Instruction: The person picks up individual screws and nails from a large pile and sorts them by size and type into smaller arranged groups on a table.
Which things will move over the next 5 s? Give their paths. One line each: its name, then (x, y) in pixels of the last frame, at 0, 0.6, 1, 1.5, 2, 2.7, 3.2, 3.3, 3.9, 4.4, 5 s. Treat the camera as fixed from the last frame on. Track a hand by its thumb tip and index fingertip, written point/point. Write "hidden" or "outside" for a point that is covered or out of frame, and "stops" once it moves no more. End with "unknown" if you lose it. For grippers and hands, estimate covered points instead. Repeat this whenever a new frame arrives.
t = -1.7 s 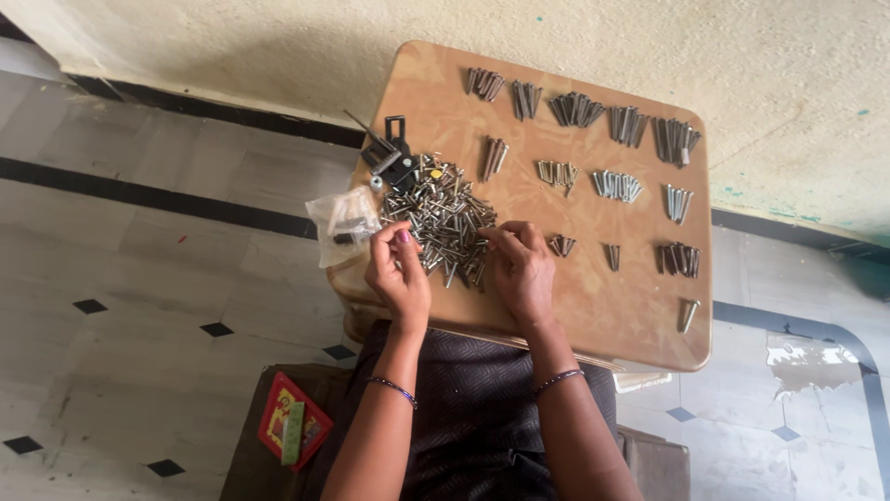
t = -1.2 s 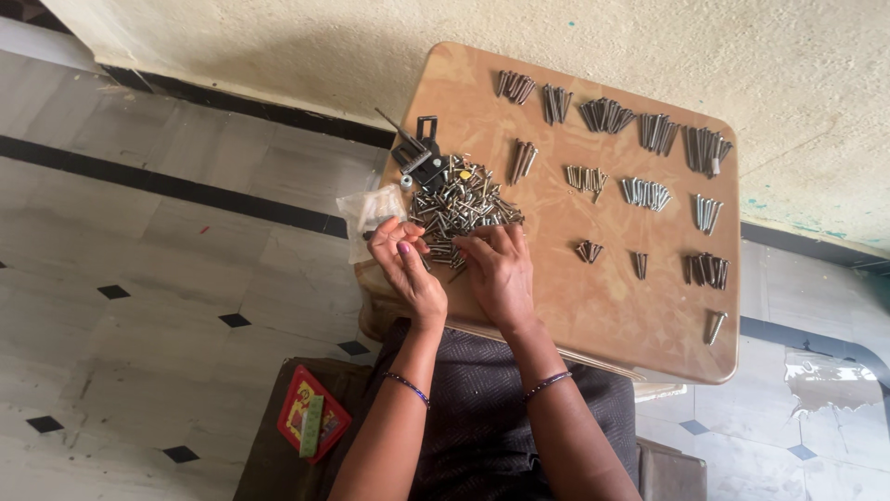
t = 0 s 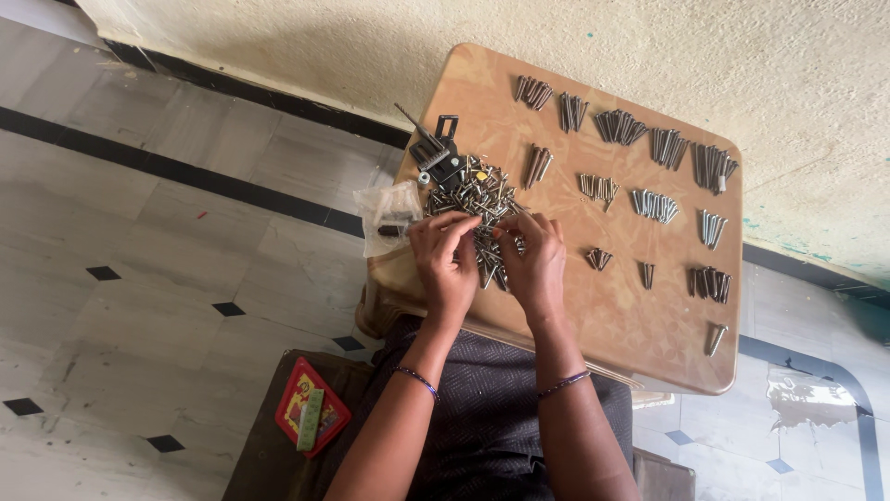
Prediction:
small silver screw: hidden (426, 228) (429, 224) (437, 225) (493, 238) (602, 279) (604, 280) (609, 282) (624, 304) (622, 303) (644, 304)
short brown screw: hidden hidden hidden hidden hidden (592, 285) (583, 293) hidden hidden hidden (578, 304)
left hand: (467, 230)/(479, 221) (429, 231)/(427, 221) (435, 229)/(422, 209) (439, 230)/(433, 209) (482, 235)/(481, 223) (587, 281)/(585, 264) (581, 282)/(573, 267) (583, 282)/(579, 275) (593, 291)/(599, 277) stops
right hand: (499, 232)/(504, 227) (463, 230)/(472, 225) (496, 227)/(498, 223) (479, 234)/(483, 226) (504, 250)/(504, 242) (620, 297)/(620, 286) (597, 299)/(606, 293) (595, 304)/(602, 295) (609, 307)/(619, 294) (609, 310)/(617, 301) (619, 305)/(625, 304)

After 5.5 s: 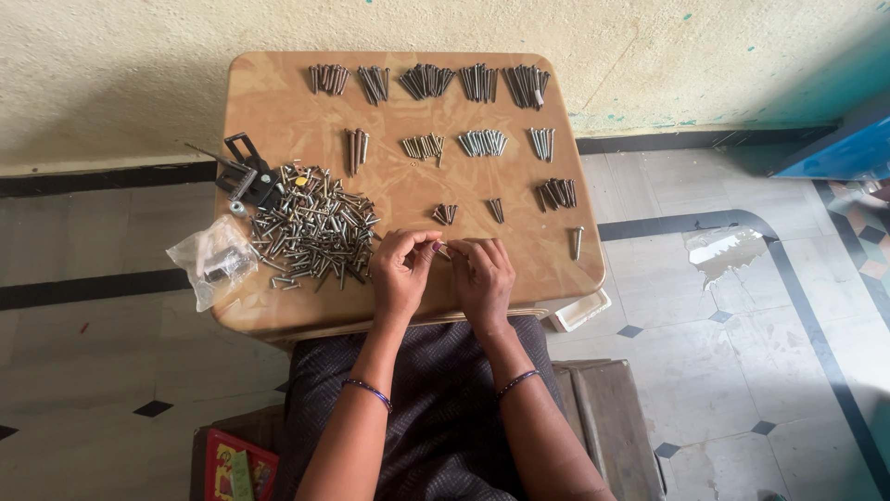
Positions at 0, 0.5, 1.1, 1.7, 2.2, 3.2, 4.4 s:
small silver screw: (442, 244) (460, 213) (441, 143) (429, 145) (430, 145) hidden hidden
short brown screw: (444, 255) (440, 250) (440, 250) (440, 250) (440, 252) (463, 234) hidden
left hand: (440, 241)/(436, 233) (413, 227)/(410, 211) (412, 228)/(407, 211) (409, 226)/(405, 210) (413, 230)/(409, 218) (425, 242)/(415, 208) (422, 239)/(423, 223)
right hand: (454, 250)/(454, 242) (470, 223)/(477, 212) (444, 142)/(454, 133) (434, 147)/(445, 136) (445, 255)/(451, 245) (463, 239)/(461, 232) (455, 243)/(460, 239)

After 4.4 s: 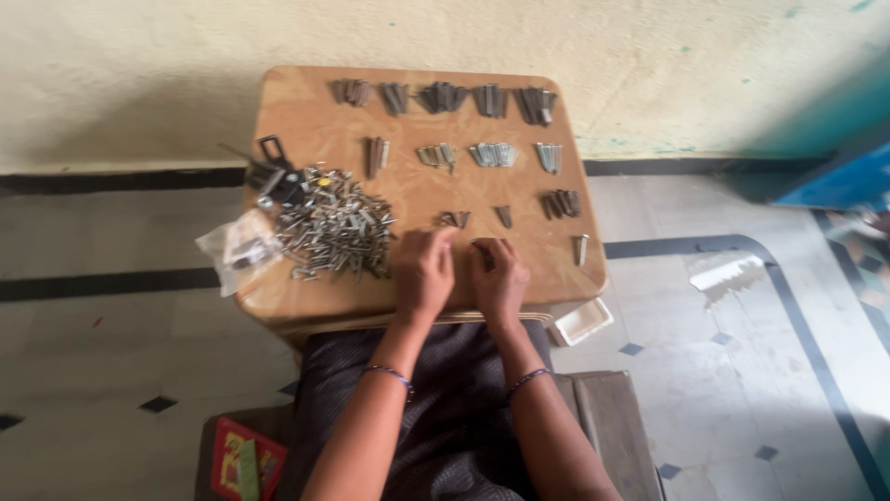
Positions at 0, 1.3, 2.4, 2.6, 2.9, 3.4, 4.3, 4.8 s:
short brown screw: hidden hidden (397, 255) (393, 253) (400, 230) stops
small silver nut: hidden hidden hidden (378, 249) (408, 260) (404, 258) hidden hidden
left hand: (443, 241)/(446, 226) (344, 229)/(345, 214) (360, 233)/(348, 231) (385, 248)/(384, 246) (399, 261)/(397, 257) (395, 257)/(393, 251) (265, 185)/(261, 174) (272, 194)/(277, 194)
right hand: (474, 247)/(478, 244) (391, 258)/(398, 254) (404, 255)/(406, 248) (398, 262)/(401, 248) (398, 263)/(400, 251) (398, 261)/(406, 254) (397, 254)/(404, 237) (395, 253)/(401, 237)

